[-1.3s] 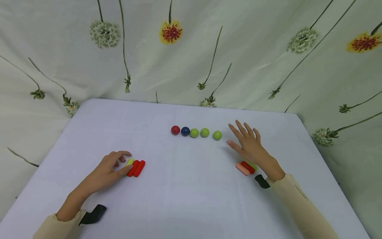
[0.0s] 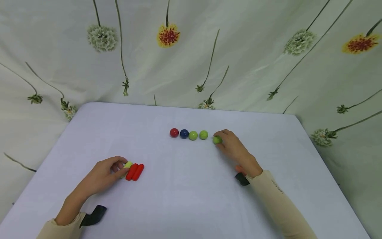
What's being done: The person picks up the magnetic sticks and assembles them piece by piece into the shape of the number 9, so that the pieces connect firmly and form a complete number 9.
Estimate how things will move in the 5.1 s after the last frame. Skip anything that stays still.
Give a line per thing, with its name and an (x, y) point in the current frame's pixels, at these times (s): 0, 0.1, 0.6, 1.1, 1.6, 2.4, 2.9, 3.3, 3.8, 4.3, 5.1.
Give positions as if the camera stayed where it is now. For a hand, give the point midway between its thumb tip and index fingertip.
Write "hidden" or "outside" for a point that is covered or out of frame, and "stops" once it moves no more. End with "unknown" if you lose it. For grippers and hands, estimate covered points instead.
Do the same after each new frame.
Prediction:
yellow magnetic stick: (127, 167) (127, 167) (126, 166) (128, 158) (142, 154) (174, 153) (185, 155) (195, 155) (198, 156) stops
green magnetic ball: (217, 140) (218, 140) (218, 145) (215, 155) (214, 157) (211, 158) stops
left hand: (122, 168) (122, 168) (120, 167) (122, 157) (137, 153) (170, 153) (181, 156) (190, 155) (193, 157) stops
right hand: (207, 140) (208, 141) (206, 147) (205, 155) (203, 157) (202, 159) stops

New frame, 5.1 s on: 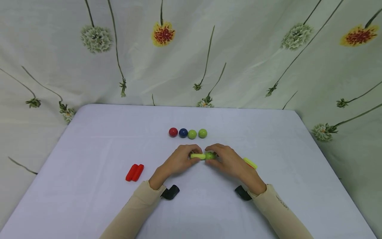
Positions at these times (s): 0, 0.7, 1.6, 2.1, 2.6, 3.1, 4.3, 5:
red magnetic ball: (173, 132) (173, 132) (173, 132) (173, 132) (172, 133) (172, 133) (177, 138) (182, 148)
left hand: (193, 157) (188, 150) (167, 129) (167, 131) (166, 131) (166, 131) (171, 137) (178, 148)

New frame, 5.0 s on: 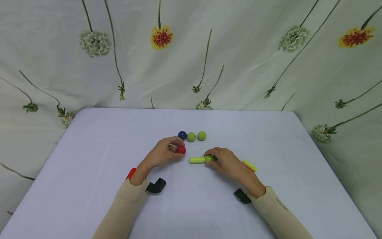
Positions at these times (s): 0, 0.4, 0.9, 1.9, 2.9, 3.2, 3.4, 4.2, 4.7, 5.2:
red magnetic ball: (181, 151) (183, 155) (184, 157) stops
left hand: (177, 151) (178, 156) (180, 159) (181, 161) (173, 155) (164, 156) (159, 158) (137, 167) (131, 169) (129, 172)

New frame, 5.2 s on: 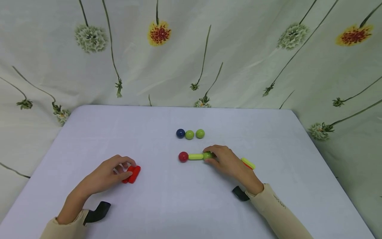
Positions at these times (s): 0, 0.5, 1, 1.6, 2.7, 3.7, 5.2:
red magnetic stick: (128, 174) (125, 174) (124, 171) (124, 165) (150, 165) (171, 171) (182, 170)
left hand: (126, 170) (124, 171) (122, 171) (121, 164) (146, 164) (168, 167) (178, 160)

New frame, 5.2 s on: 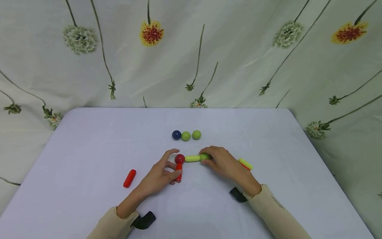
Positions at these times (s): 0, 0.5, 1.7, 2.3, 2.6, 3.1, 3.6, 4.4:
green magnetic ball: (196, 135) (196, 135) (196, 135) (196, 135) (196, 136) (198, 137) (201, 138) (199, 162)
right hand: (193, 158) (193, 158) (190, 136) (188, 134) (188, 136) (190, 137) (191, 140) (189, 166)

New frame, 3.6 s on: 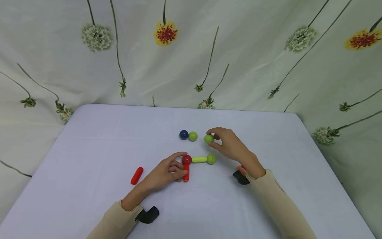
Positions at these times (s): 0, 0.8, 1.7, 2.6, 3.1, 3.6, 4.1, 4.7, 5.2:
green magnetic ball: (209, 139) (208, 163) (193, 184) (187, 185) stops
right hand: (200, 140) (197, 166) (184, 186) (181, 186) (183, 186) (187, 179) (198, 167) (224, 166) (231, 168)

